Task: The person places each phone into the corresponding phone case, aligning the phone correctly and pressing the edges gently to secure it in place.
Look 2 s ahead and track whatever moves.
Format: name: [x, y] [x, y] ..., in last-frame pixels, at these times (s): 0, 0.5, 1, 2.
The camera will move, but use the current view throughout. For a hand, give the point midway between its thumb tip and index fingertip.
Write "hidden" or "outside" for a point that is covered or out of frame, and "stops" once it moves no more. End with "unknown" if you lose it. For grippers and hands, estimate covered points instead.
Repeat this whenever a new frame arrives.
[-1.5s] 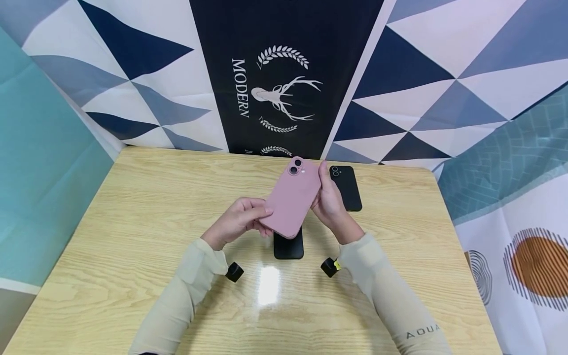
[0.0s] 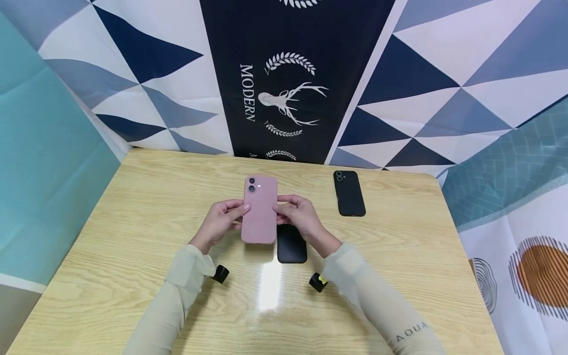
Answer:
phone in pink case: [259, 210] [254, 217] [253, 225] [250, 225]
left hand: [258, 206] [252, 215] [251, 221] [248, 222]
right hand: [284, 203] [277, 210] [267, 222] [273, 224]

